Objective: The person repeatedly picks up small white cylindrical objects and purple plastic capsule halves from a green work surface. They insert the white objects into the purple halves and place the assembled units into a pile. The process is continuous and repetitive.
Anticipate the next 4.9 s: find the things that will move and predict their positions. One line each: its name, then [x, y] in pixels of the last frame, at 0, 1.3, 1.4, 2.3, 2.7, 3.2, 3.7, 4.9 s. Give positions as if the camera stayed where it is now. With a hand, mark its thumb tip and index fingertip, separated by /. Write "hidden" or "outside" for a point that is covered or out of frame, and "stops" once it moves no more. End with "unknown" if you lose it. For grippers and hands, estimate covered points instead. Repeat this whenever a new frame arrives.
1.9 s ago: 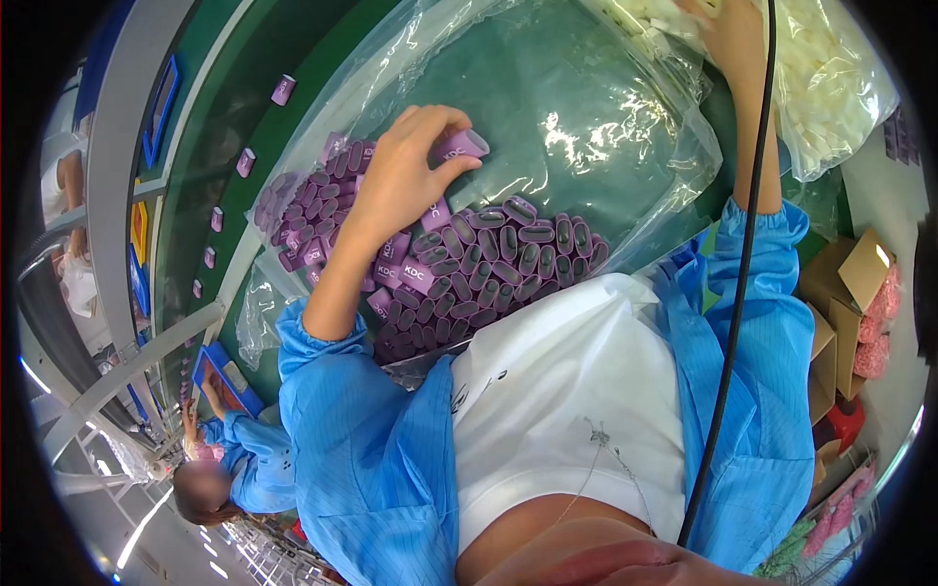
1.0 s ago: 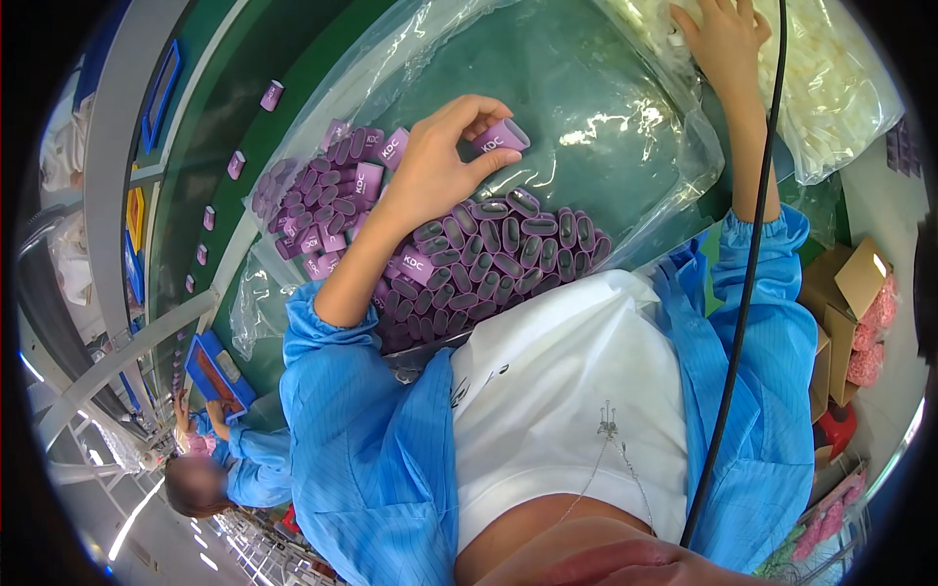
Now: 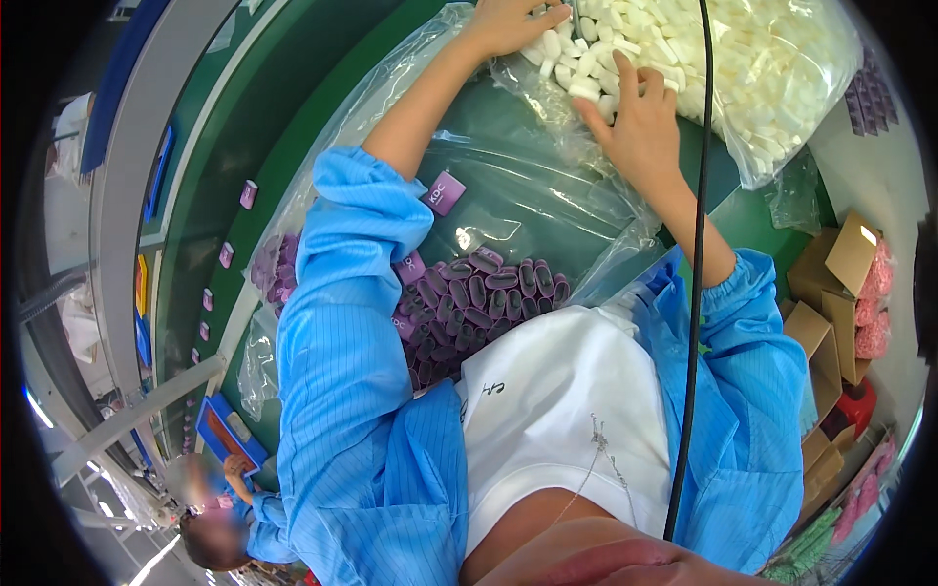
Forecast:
purple KDC plastic shell: [443, 192] [443, 192] [443, 192] [466, 194] [461, 209] [472, 210] [474, 210] [292, 129]
handful of white oval inserts: [579, 66] [498, 130] stops
white oval insert: hidden hidden hidden [498, 185] [472, 207] [487, 205] [495, 204] hidden
left hand: [559, 18]/[556, 0] [425, 187]/[413, 163] [445, 205]/[427, 177] [489, 209]/[479, 162] [494, 218]/[489, 189] [497, 218]/[499, 185] [503, 218]/[505, 181] [281, 123]/[275, 104]
right hand: [583, 101]/[612, 55] [580, 108]/[571, 80] [552, 132]/[546, 114] [502, 196]/[495, 173] [494, 210]/[474, 194] [510, 208]/[490, 197] [517, 213]/[498, 198] [472, 214]/[485, 196]

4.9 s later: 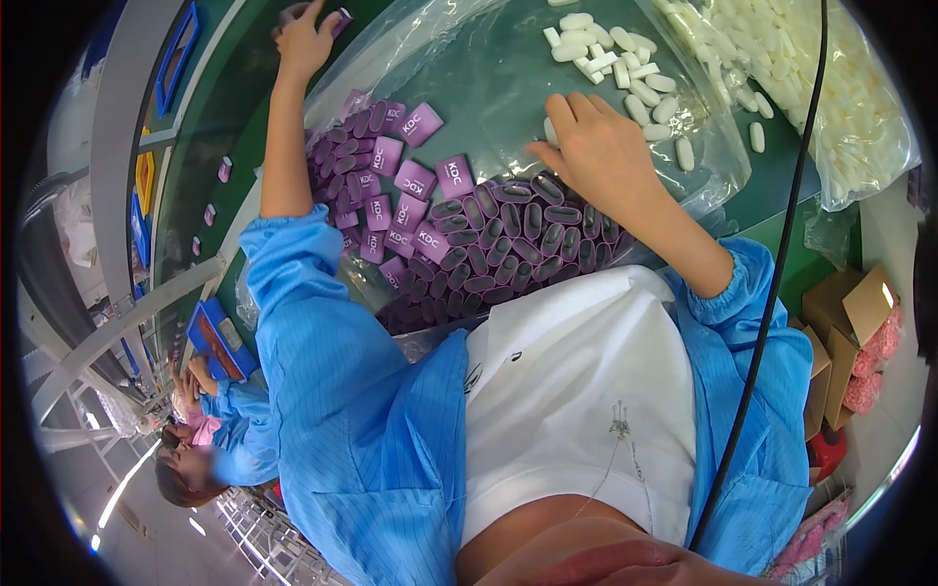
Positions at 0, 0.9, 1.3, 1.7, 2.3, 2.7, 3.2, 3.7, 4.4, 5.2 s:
purple KDC plastic shell: [339, 22] [220, 164] stops
purple KDC plastic shell: hidden [506, 145] [521, 135] [541, 128] [542, 118] [318, 31] [307, 49] stops
purple KDC plastic shell: hidden hidden hidden hidden hidden hidden hidden [511, 131] [537, 115] [303, 34]
white oval insert: [551, 130] [526, 140] [540, 133] [551, 130] [549, 127] hidden hidden hidden hidden hidden
white oval insert: hidden hidden hidden hidden hidden hidden [568, 114] [536, 136] [550, 125] [304, 21]
left hand: [326, 15]/outside [525, 155]/[531, 123] [536, 146]/[545, 122] [547, 157]/[555, 124] [551, 153]/[562, 118] [313, 32]/[308, 14] [488, 149]/[509, 113] [530, 146]/[542, 121] [541, 140]/[551, 109] [295, 31]/[299, 16]
right hand: [541, 144]/[562, 128] [546, 156]/[530, 134] [559, 150]/[546, 129] [576, 145]/[571, 131] [559, 152]/[553, 126] [605, 70]/[596, 52] [580, 124]/[579, 114] [564, 150]/[557, 135] [571, 137]/[572, 124] [554, 58]/[559, 42]

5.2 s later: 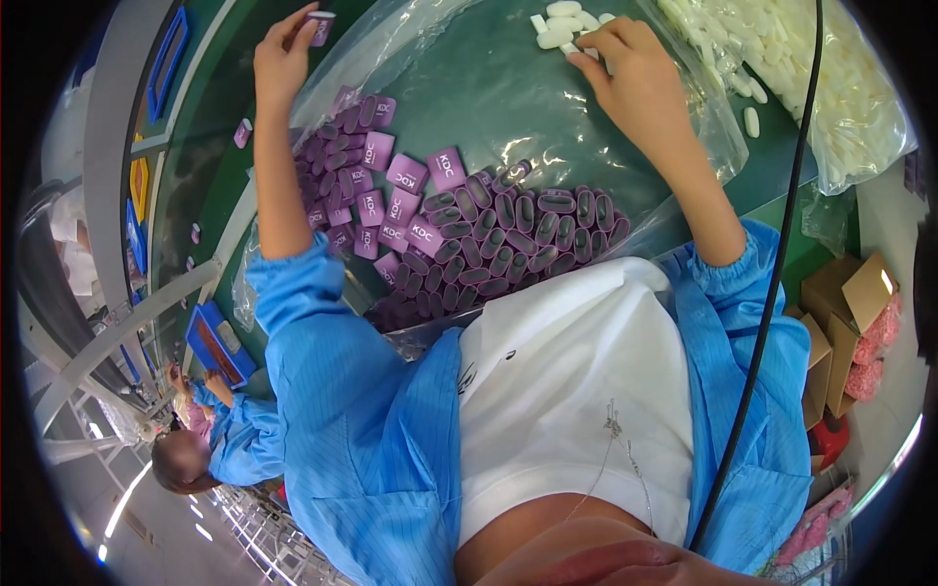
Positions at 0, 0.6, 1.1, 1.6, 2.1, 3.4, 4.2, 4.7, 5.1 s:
purple KDC plastic shell: [319, 28] [251, 145] stops
purple KDC plastic shell: hidden [497, 182] [535, 149] [552, 153] [585, 166] [285, 103] stops
purple KDC plastic shell: hidden hidden hidden hidden hidden [504, 194] [538, 135] [566, 156] [382, 25]
white oval insert: hidden [589, 110] [560, 144] [569, 140] [582, 150] hidden hidden hidden hidden
white oval insert: hidden hidden hidden hidden hidden [577, 84] [557, 126] [571, 143] [384, 12]
left hand: [312, 24]/[315, 10] [510, 192]/[495, 160] [565, 162]/[565, 136] [566, 157]/[570, 127] [580, 166]/[592, 131] [501, 206]/[521, 174] [561, 144]/[565, 117] [572, 163]/[581, 131] [373, 35]/[375, 12]
right hand: [581, 56]/[585, 40] [601, 120]/[600, 115] [583, 160]/[577, 148] [594, 157]/[585, 142] [598, 167]/[604, 149] [586, 95]/[576, 80] [578, 138]/[573, 127] [608, 160]/[594, 144] [583, 81]/[581, 59]

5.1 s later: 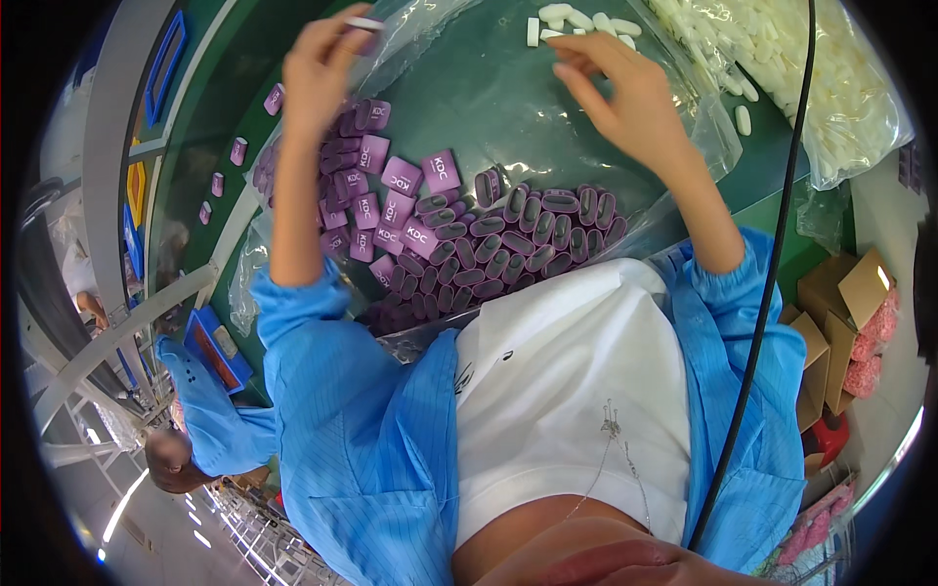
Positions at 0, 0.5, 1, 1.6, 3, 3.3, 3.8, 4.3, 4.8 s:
purple KDC plastic shell: [362, 34] [254, 118] stops
purple KDC plastic shell: hidden hidden [486, 150] [518, 152] [245, 140] stops
purple KDC plastic shell: hidden hidden hidden hidden hidden [483, 166] [499, 125] [528, 129] [288, 57]
white oval insert: [532, 32] [512, 40] [510, 149] [534, 146] hidden hidden hidden hidden hidden
white oval insert: hidden hidden hidden hidden [553, 36] [562, 46] [529, 115] [535, 118] hidden
left hand: [354, 46]/[356, 23] [435, 152]/[462, 111] [517, 165]/[522, 137] [546, 174]/[547, 137] [509, 209]/[510, 163] [512, 167]/[512, 138] [528, 134]/[529, 109] [528, 142]/[535, 114] [287, 54]/[288, 32]
right hand: [552, 77]/[549, 57] [520, 49]/[524, 44] [538, 161]/[532, 147] [563, 159]/[554, 148] [557, 41]/[556, 35] [576, 46]/[559, 33] [553, 132]/[535, 118] [566, 134]/[545, 117] [625, 70]/[627, 56]

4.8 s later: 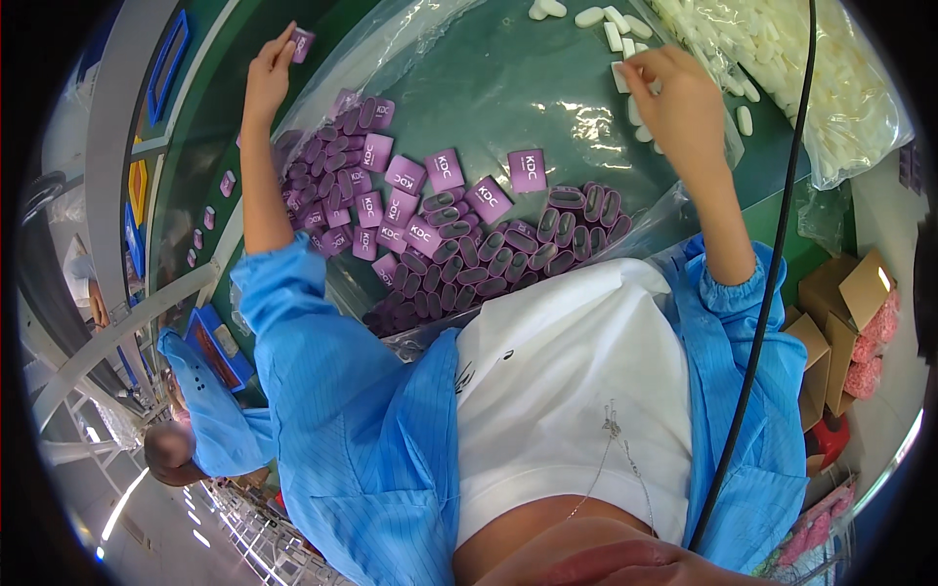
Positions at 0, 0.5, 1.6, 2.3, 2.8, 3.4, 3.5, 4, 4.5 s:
purple KDC plastic shell: [300, 44] [259, 103] stops
purple KDC plastic shell: [526, 170] [531, 163] [559, 138] [390, 81] [293, 68] stops
purple KDC plastic shell: [488, 199] [488, 199] [488, 199] [488, 199] [498, 201] [523, 126] [523, 126] [520, 125] [544, 138]
white oval insert: [620, 76] [592, 99] [562, 135] hidden hidden hidden hidden hidden hidden
white oval insert: hidden hidden hidden [623, 123] [588, 119] [532, 132] [533, 130] [537, 124] [557, 140]
left hand: [299, 41]/[301, 20] [531, 170]/[500, 151] [545, 160]/[554, 125] [357, 51]/[362, 23] [500, 188]/[485, 156] [549, 137]/[538, 106] [551, 140]/[546, 105] [549, 145]/[551, 119] [560, 165]/[569, 132]
right hand: [631, 70]/[633, 56] [605, 113]/[604, 105] [581, 158]/[580, 142] [640, 117]/[630, 104] [603, 133]/[606, 124] [560, 139]/[550, 128] [557, 141]/[545, 128] [555, 134]/[545, 121] [589, 153]/[579, 138]

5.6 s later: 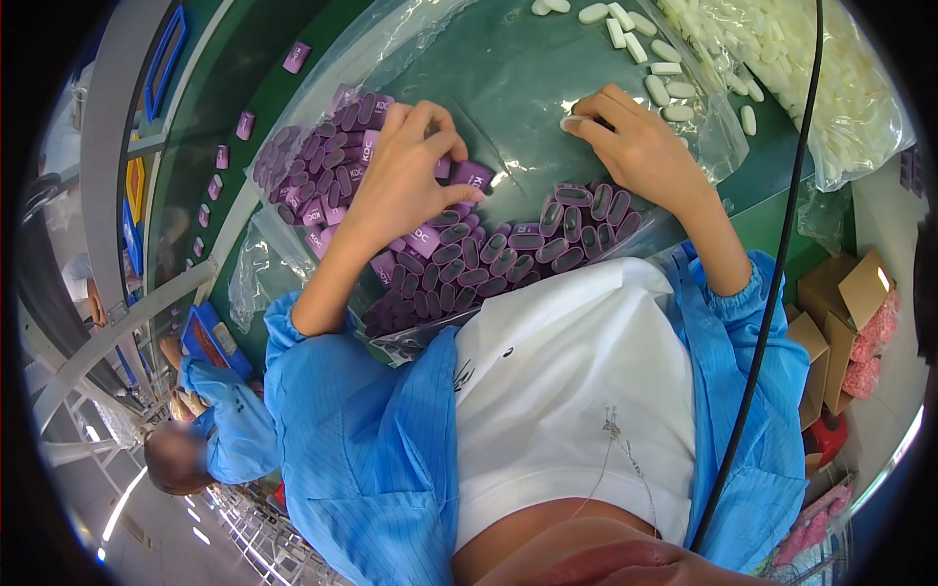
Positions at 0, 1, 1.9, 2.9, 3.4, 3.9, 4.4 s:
purple KDC plastic shell: [469, 179] [520, 151] [350, 13] [291, 59] stops
purple KDC plastic shell: hidden hidden [437, 153] [507, 126] [524, 118] [519, 130] [526, 140]
white oval insert: [572, 125] [536, 146] [354, 1] hidden hidden hidden hidden
white oval insert: hidden hidden hidden [626, 98] [561, 113] [536, 128] [545, 140]
left hand: [473, 187]/[456, 155] [540, 172]/[543, 137] [346, 22]/[342, 1] [518, 142]/[509, 107] [530, 135]/[528, 107] [540, 144]/[540, 116] [545, 162]/[550, 129]
right hand: [594, 140]/[574, 125] [561, 157]/[557, 147] [638, 77]/[645, 63] [622, 114]/[627, 98] [577, 128]/[570, 115] [557, 135]/[549, 120] [571, 158]/[561, 140]

